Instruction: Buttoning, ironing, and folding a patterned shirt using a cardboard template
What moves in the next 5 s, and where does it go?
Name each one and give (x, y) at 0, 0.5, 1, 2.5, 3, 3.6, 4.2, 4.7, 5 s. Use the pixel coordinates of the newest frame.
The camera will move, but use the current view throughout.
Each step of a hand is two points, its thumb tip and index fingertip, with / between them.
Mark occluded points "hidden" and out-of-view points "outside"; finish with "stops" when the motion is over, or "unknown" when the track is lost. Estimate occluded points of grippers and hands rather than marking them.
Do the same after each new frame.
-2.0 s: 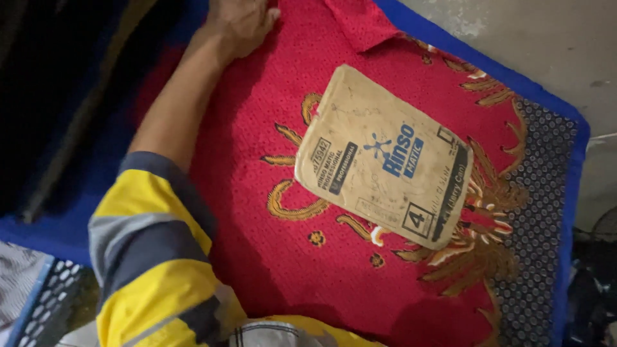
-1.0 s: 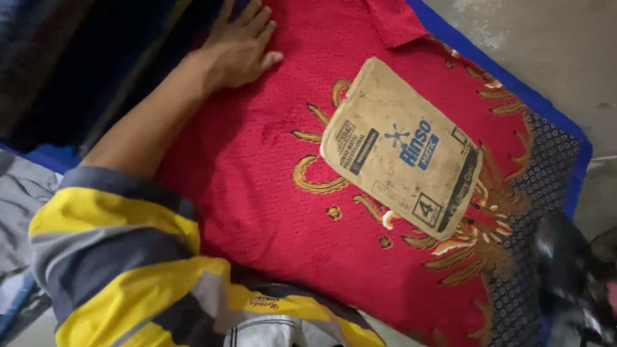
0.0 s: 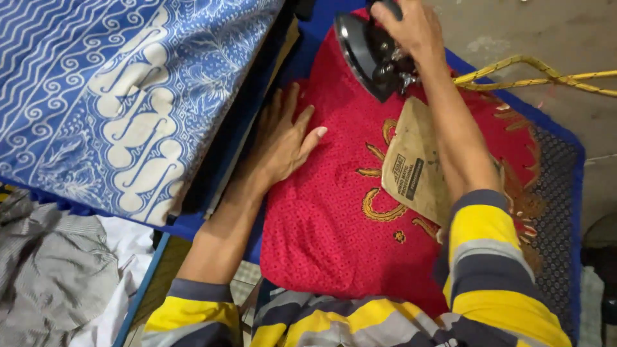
Rinso cardboard template: (424, 166) (424, 166) (424, 166) (424, 166) (424, 166) (424, 166) (455, 173) (378, 157) (374, 155)
black iron with yellow hose: (371, 53) (387, 63) (402, 74) (591, 304) (598, 306) (593, 304) stops
left hand: (324, 131)/(313, 106) (320, 134)/(311, 108) (316, 141)/(311, 116) (309, 196)/(335, 192) (313, 208)/(320, 180) (329, 197)/(328, 163) (398, 195)/(392, 160) (319, 193)/(307, 161) (315, 191)/(303, 159)

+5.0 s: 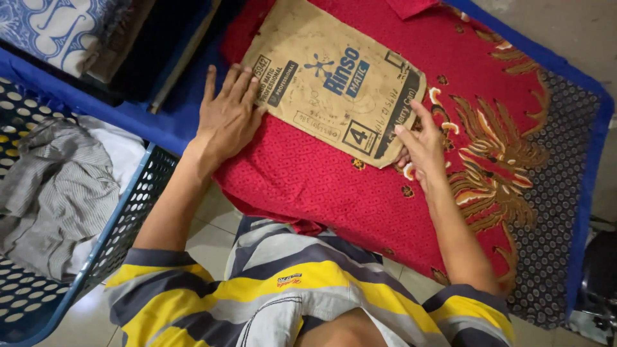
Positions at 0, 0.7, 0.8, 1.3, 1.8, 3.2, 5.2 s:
red patterned batik shirt: (429, 101) (429, 101) (429, 101) (429, 101) (429, 101) (401, 188) (423, 125)
Rinso cardboard template: (333, 77) (330, 82) (331, 83) (326, 88) stops
left hand: (266, 107)/(257, 76) (262, 111)/(255, 80) (263, 108)/(256, 77) (173, 162)/(175, 142) (255, 218)/(250, 200) (215, 225)/(191, 180) (201, 99)/(205, 85)
right hand: (396, 128)/(413, 101) (398, 130)/(407, 109) (398, 129)/(407, 108) (538, 237)/(547, 223) (541, 339)/(533, 332) (585, 333)/(602, 330) unknown

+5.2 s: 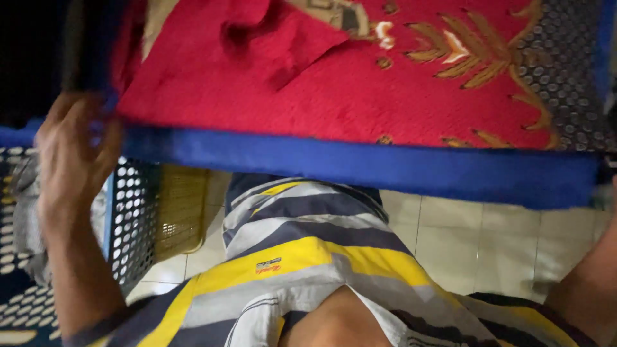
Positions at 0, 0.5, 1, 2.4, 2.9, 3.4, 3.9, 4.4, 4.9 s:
red patterned batik shirt: (357, 67) (357, 67) (360, 80) (315, 99) (310, 70) (304, 65) (299, 67) (307, 74) (313, 76)
left hand: (110, 123)/(108, 105) (201, 86)/(201, 69) (241, 45)/(236, 49) (238, 102)/(224, 72) (239, 109)/(233, 72) (241, 106)/(235, 70) (224, 77)/(224, 53) (173, 54)/(179, 29) (188, 55)/(190, 10)

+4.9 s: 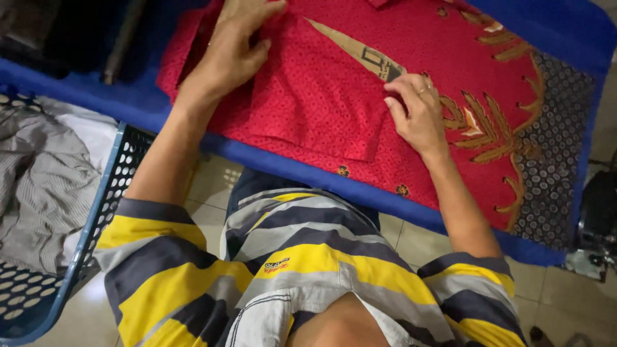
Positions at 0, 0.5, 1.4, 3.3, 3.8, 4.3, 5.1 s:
red patterned batik shirt: (376, 96) (350, 100) (330, 89) (385, 94) stops
black iron with yellow hose: (598, 214) (598, 214) hidden outside outside (595, 176) (201, 81)
left hand: (258, 44)/(280, 4) (179, 91)/(168, 80) (149, 106)/(147, 92) (275, 124)/(282, 115) (250, 129)/(249, 93) (129, 110)/(116, 70) (62, 159)/(62, 133)
right hand: (389, 96)/(387, 88) (353, 94)/(343, 73) (339, 102)/(326, 81) outside outside outside (204, 95)/(217, 49)

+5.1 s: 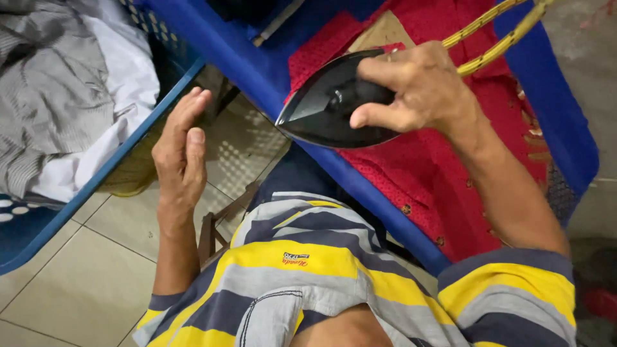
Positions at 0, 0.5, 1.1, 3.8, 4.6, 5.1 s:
red patterned batik shirt: (439, 164) (439, 164) (439, 164) (439, 164) (399, 153) (398, 159)
black iron with yellow hose: (342, 101) (391, 88) (462, 152) (611, 319) stops
left hand: (197, 129)/(205, 101) (169, 150)/(179, 124) (259, 119)/(258, 105) (421, 17)/(458, 9) unknown
right hand: (351, 121)/(376, 84) (403, 64)/(439, 57) (502, 137)/(507, 144) (591, 233)/(598, 221) (600, 258)/(601, 256) (564, 297)/(566, 289)

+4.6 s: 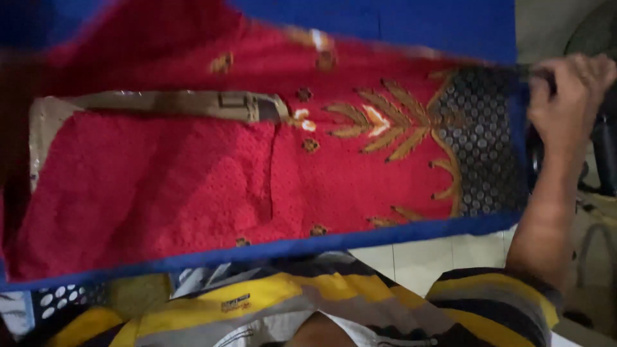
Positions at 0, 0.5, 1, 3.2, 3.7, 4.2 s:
red patterned batik shirt: (260, 145) (264, 146) (269, 151) hidden (263, 161) (260, 158)
right hand: (538, 79)/(538, 76) (525, 157)/(519, 147) (520, 181)/(507, 172) (203, 283)/(170, 294) (230, 146)/(236, 114) (223, 187)/(220, 159)

